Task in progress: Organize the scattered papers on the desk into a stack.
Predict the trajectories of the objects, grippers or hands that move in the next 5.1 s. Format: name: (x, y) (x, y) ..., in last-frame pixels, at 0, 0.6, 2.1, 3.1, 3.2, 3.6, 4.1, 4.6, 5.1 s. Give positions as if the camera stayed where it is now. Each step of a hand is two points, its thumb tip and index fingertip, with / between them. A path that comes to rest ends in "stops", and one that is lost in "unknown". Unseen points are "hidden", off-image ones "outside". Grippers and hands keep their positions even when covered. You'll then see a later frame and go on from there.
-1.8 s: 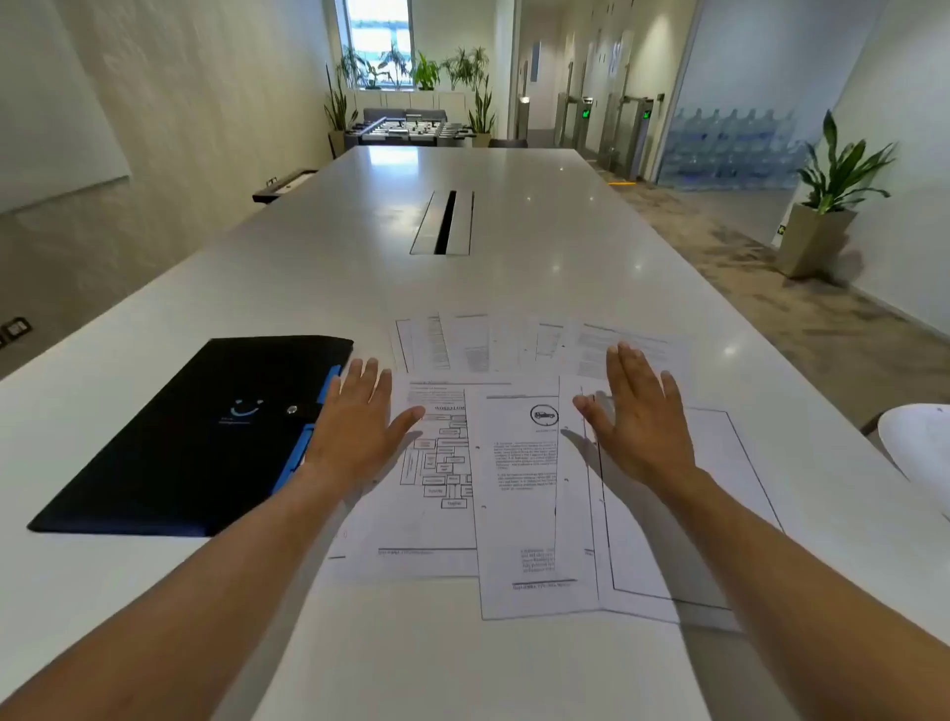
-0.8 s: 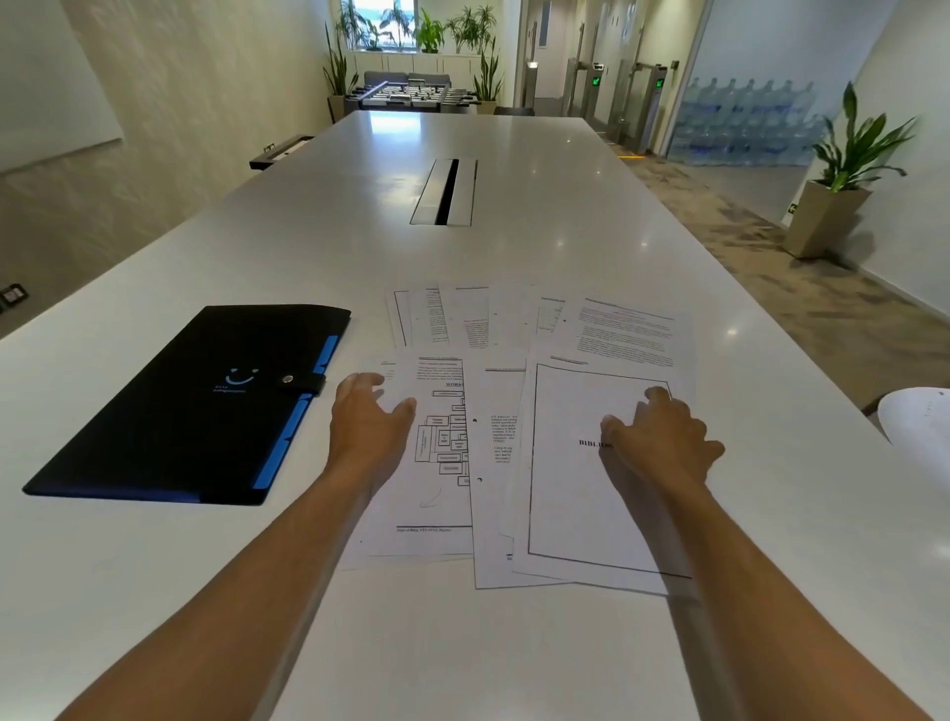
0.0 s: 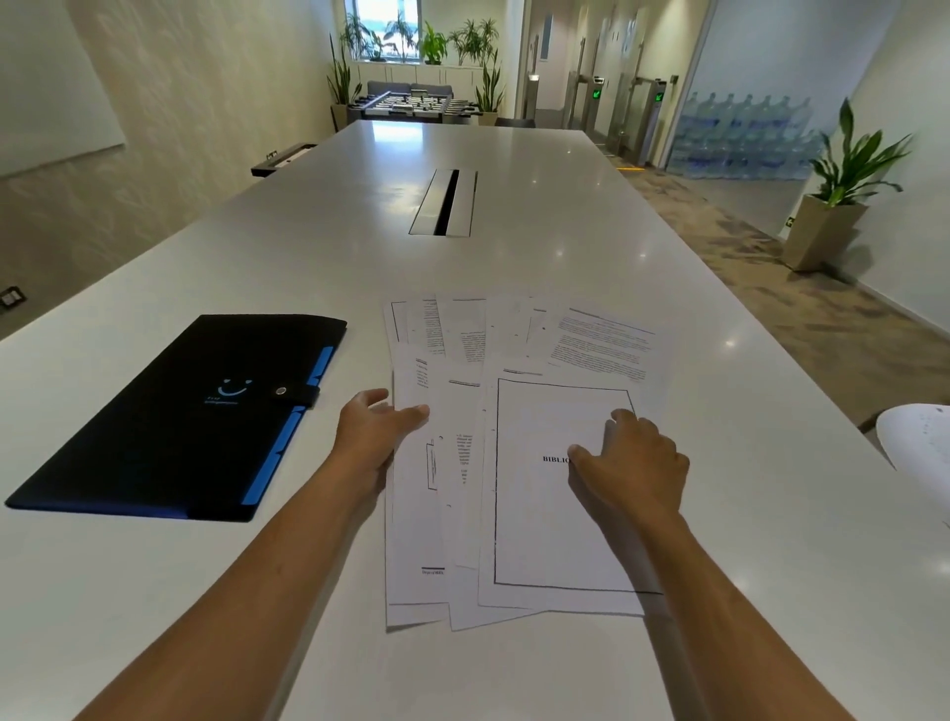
stack of white printed papers: (542, 468) (516, 476) (509, 337) (514, 335) (520, 333) (562, 348) (580, 374) (532, 361) (491, 370)
left hand: (429, 412)/(391, 391) (451, 426)/(424, 396) (453, 335)/(424, 287) (448, 350)/(443, 318) (453, 350)/(455, 319) (449, 353)/(435, 335) (422, 354)/(386, 339) (429, 344)/(384, 329) (432, 343)/(393, 341)
right hand: (577, 446)/(616, 419) (531, 448)/(570, 410) (557, 364)/(576, 324) (561, 387)/(581, 351) (567, 382)/(587, 346) (620, 382)/(629, 359) (646, 397)/(665, 394) (589, 384)/(610, 362) (545, 380)/(562, 354)

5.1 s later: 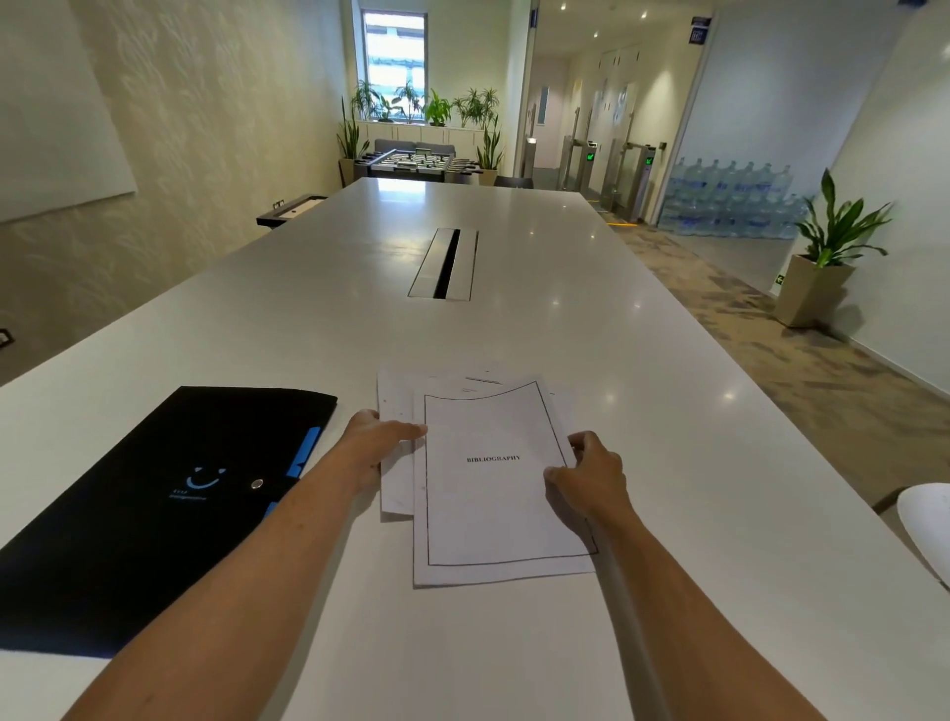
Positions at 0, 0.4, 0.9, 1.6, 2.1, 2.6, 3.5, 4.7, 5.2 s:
stack of white printed papers: (493, 462) (479, 471) (497, 460) (524, 424) (539, 436) (540, 444) (533, 432) (532, 428) (526, 427)
left hand: (428, 429)/(386, 422) (431, 460)/(418, 430) (436, 445)/(426, 392) (473, 380)/(439, 322) (468, 357)/(420, 289) (499, 319)/(471, 250) (451, 372)/(428, 325) (460, 409)/(461, 378) (449, 429)/(450, 399)
right hand: (551, 472)/(569, 441) (542, 477)/(554, 449) (568, 440)/(563, 422) (595, 402)/(609, 351) (608, 397)/(645, 322) (631, 365)/(715, 253) (621, 408)/(642, 356) (592, 443)/(616, 400) (589, 477)/(595, 446)

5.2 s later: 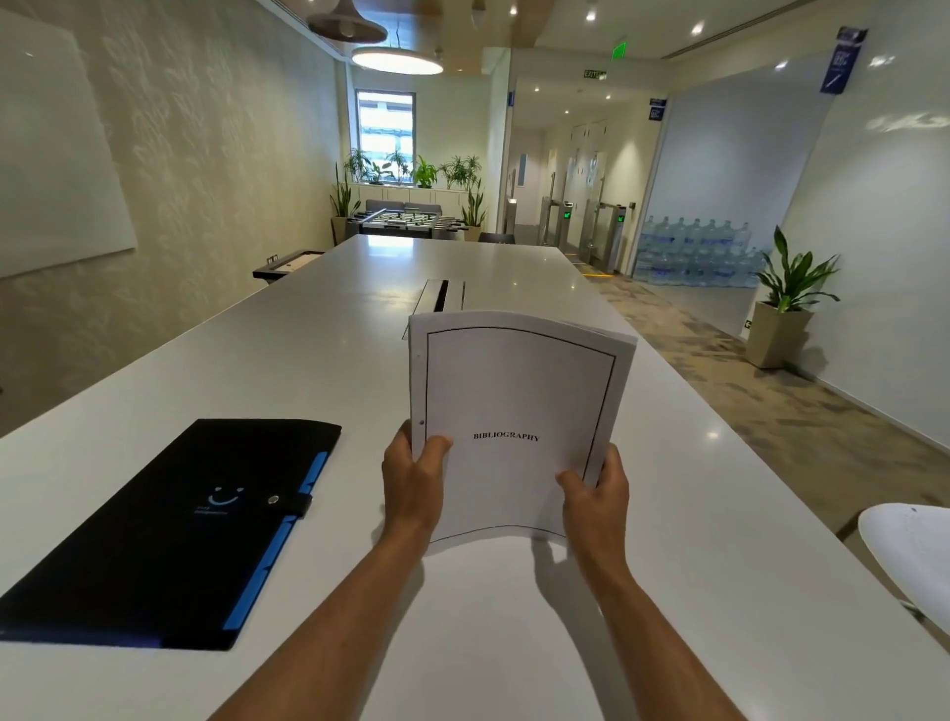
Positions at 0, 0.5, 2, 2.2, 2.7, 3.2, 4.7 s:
stack of white printed papers: (509, 434) (507, 433) (504, 443) (494, 462) (492, 462) (491, 464) (479, 405)
left hand: (446, 436)/(447, 412) (463, 433)/(454, 418) (400, 412)/(395, 401) (404, 428)/(383, 404) (402, 413)/(404, 372) (389, 441)/(375, 400) (424, 382)/(424, 363)
right hand: (562, 476)/(566, 448) (565, 478)/(565, 454) (599, 442)/(613, 412) (591, 452)/(627, 413) (596, 436)/(612, 388) (596, 466)/(602, 435) (558, 453)/(615, 411)

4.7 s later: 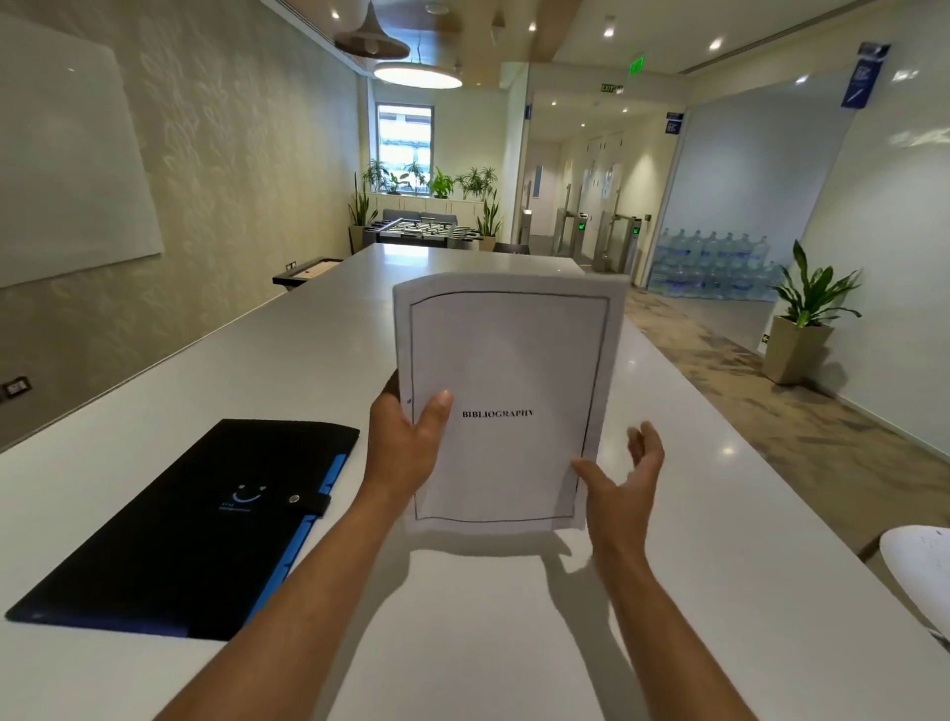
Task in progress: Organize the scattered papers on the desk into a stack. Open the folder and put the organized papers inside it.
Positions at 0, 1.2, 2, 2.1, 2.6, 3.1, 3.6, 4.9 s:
stack of white printed papers: (499, 412) (494, 480) (482, 527) stops
black and blue expanding folder: (215, 510) (215, 510) (215, 510) (215, 510) (214, 512) (205, 518) (204, 519) (254, 474)
left hand: (446, 388)/(446, 370) (436, 475)/(414, 447) (419, 509)/(405, 484) (394, 499)/(386, 477) (266, 512)/(266, 485) (265, 520)/(270, 494) (295, 521)/(279, 494) (319, 458)/(265, 391)
right hand: (574, 462)/(630, 422) (554, 509)/(557, 488) (542, 522)/(563, 520) (515, 506)/(532, 494) (304, 525)/(316, 508) (276, 503)/(307, 508) (322, 475)/(331, 468) (376, 435)/(379, 426)

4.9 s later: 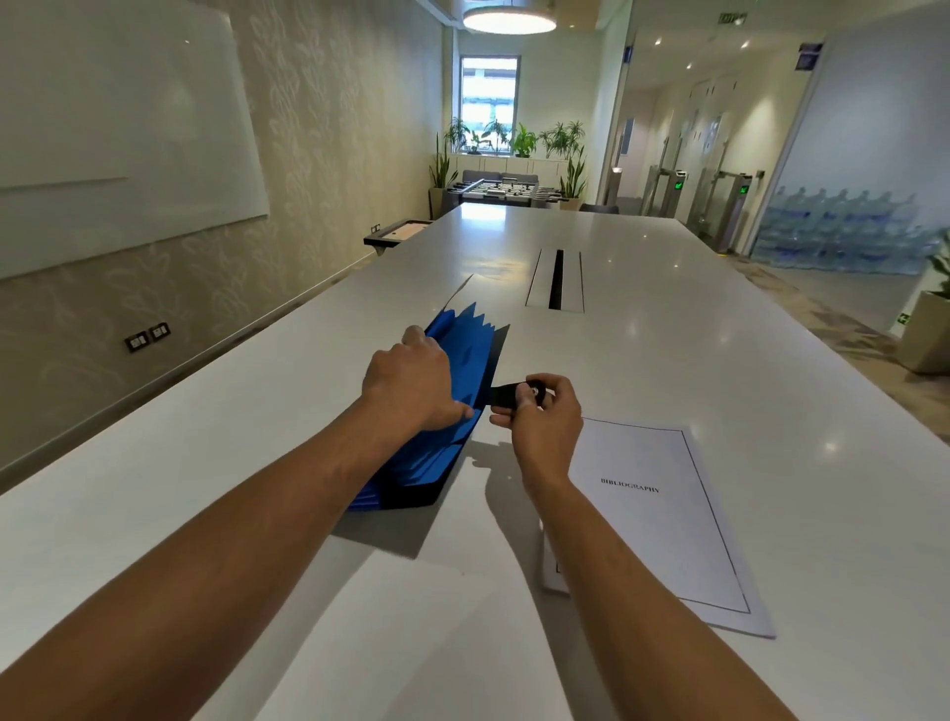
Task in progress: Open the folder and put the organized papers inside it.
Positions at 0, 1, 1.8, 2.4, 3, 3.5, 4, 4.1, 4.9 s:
stack of white printed papers: (634, 491) (634, 491) (632, 493) (631, 492) (643, 453) (580, 451) (569, 432) (564, 431) (547, 435)
black and blue expanding folder: (416, 416) (419, 450) (424, 458) (424, 458) (419, 458) (414, 457) (416, 456) (415, 456) (432, 459)
left hand: (473, 406)/(419, 337) (477, 415)/(477, 422) (555, 507)/(493, 471) (551, 505)/(492, 473) (484, 468)/(480, 469) (479, 459)/(481, 464) (485, 461)/(484, 462) (489, 460)/(486, 461) (496, 445)/(497, 452)
right hand: (527, 388)/(529, 379) (582, 408)/(625, 396) (687, 491)/(717, 515) (693, 495)/(703, 491) (713, 475)/(714, 449) (646, 463)/(639, 440) (622, 407)/(620, 385) (615, 404)/(614, 381) (591, 418)/(595, 391)

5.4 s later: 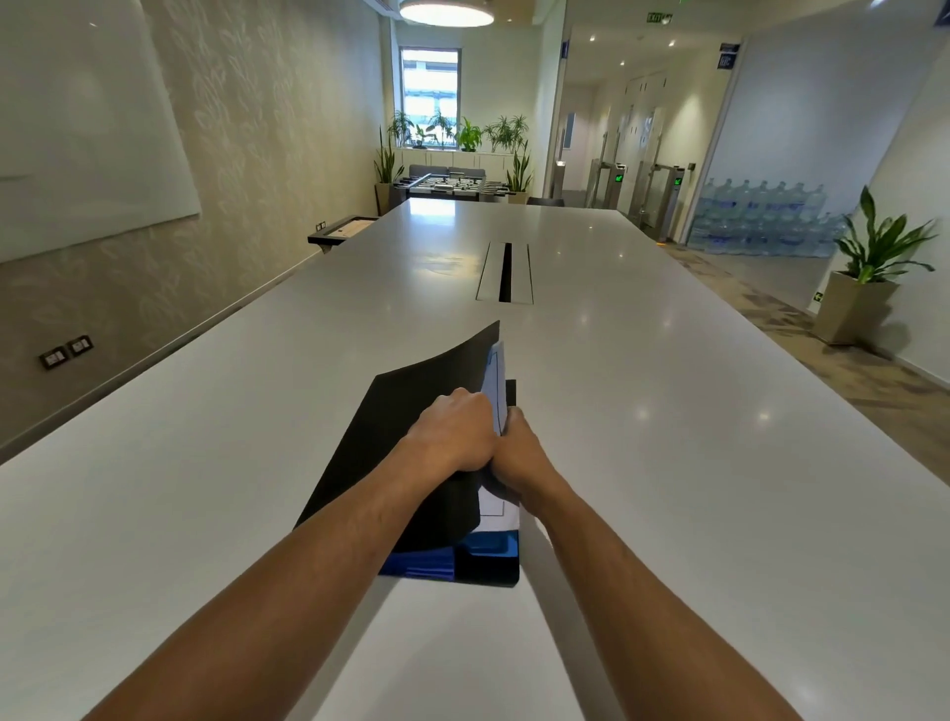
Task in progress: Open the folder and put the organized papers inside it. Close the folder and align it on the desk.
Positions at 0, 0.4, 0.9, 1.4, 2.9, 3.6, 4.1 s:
stack of white printed papers: (497, 505) (488, 547) hidden hidden hidden hidden hidden
black and blue expanding folder: (419, 462) (428, 467) (436, 469) (436, 470) (444, 468) (488, 421) (487, 357)
left hand: (486, 427)/(479, 418) (498, 430)/(493, 436) (526, 469)/(504, 455) (500, 473)/(504, 446) (423, 457)/(382, 427) (429, 419)/(422, 392) (435, 374)/(422, 356)
right hand: (469, 437)/(489, 417) (467, 463)/(469, 457) (530, 465)/(538, 455) (504, 470)/(502, 456) (505, 483)/(533, 490) (546, 465)/(571, 421) (528, 396)/(557, 365)

